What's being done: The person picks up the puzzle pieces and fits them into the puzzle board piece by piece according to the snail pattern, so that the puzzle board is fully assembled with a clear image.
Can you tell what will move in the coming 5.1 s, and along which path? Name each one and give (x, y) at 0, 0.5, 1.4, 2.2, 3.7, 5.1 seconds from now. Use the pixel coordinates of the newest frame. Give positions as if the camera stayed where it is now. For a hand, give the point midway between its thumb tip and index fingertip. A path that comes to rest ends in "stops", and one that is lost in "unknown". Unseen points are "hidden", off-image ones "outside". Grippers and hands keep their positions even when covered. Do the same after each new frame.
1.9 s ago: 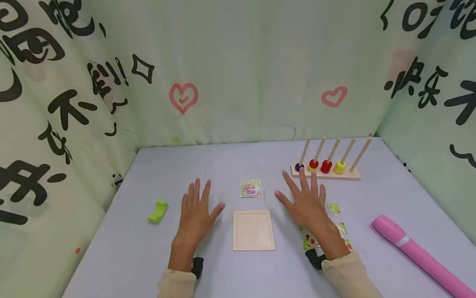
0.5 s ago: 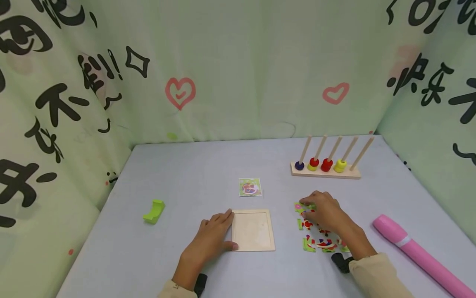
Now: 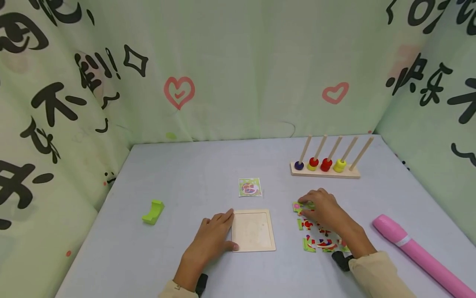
green corner puzzle piece with pink flower: (298, 207) (277, 210) (240, 220) stops
green edge puzzle piece with white spots: hidden hidden (315, 207) (315, 207) (316, 208) (251, 217)
right hand: (304, 208) (283, 208) (249, 218) (247, 219) (317, 209) (260, 216)

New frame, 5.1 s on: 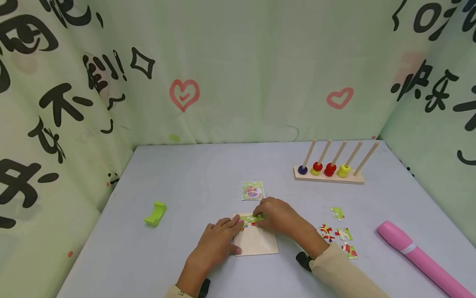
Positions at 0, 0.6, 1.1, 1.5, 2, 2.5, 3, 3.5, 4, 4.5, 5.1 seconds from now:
green corner puzzle piece: (338, 213) (338, 213) (338, 213) (338, 213) (338, 213) (338, 213) (338, 213) (338, 213) (315, 211) (275, 218) (265, 220)
right hand: (262, 219) (259, 221) (258, 222) (258, 222) (262, 221) (266, 221) (323, 210) (339, 215) (316, 213) (279, 219) (269, 221)

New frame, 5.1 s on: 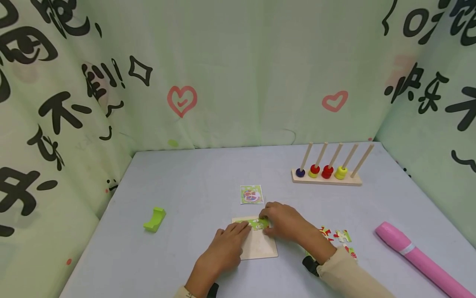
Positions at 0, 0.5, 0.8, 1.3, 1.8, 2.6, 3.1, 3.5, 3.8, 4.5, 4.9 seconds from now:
green-edged puzzle piece with red shell patch: (309, 231) (309, 231) (309, 231) (309, 231) (309, 231) (307, 232) (299, 229) (284, 230) (269, 232) (248, 236) (245, 237)
right hand: (268, 225) (268, 226) (268, 225) (270, 225) (304, 220) (311, 234) (304, 229) (289, 230) (275, 232) (256, 235) (250, 236)

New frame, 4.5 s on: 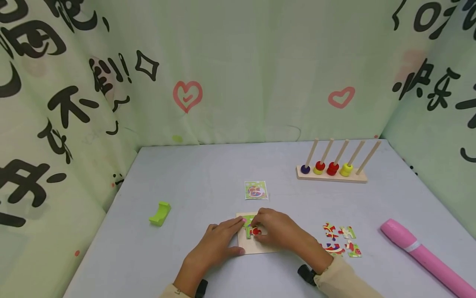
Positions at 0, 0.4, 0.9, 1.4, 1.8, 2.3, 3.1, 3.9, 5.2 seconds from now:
red and white center puzzle piece: (330, 231) (330, 231) (330, 231) (330, 231) (330, 231) (330, 231) (331, 230) (327, 227) (257, 229)
right hand: (260, 231) (255, 232) (255, 231) (255, 232) (255, 232) (264, 229) (331, 229) (328, 229) (265, 228)

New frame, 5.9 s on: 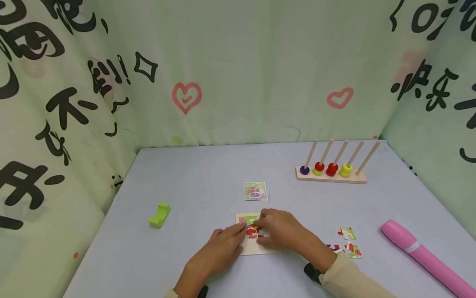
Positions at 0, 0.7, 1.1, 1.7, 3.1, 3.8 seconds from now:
green and white snail face puzzle piece: (347, 233) (347, 233) (347, 233) (347, 233) (349, 234) (297, 227)
right hand: (263, 231) (264, 229) (265, 229) (286, 220) (351, 233) (302, 228)

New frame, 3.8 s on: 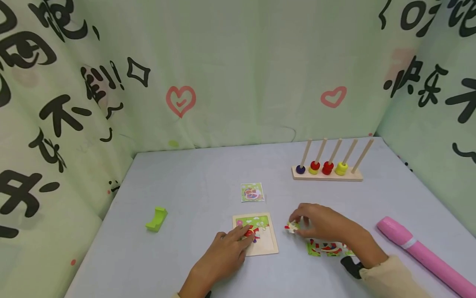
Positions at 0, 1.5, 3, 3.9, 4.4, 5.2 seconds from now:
green and white snail face puzzle piece: (293, 227) (264, 232) stops
green corner puzzle piece with shell rim: (314, 248) (314, 248) (314, 248) (314, 248) (314, 246) (305, 240)
left hand: (256, 241) (258, 239) (250, 236) (245, 236) (245, 236) (248, 239)
right hand: (298, 227) (270, 232) (273, 233) (294, 226) (314, 246) (306, 243)

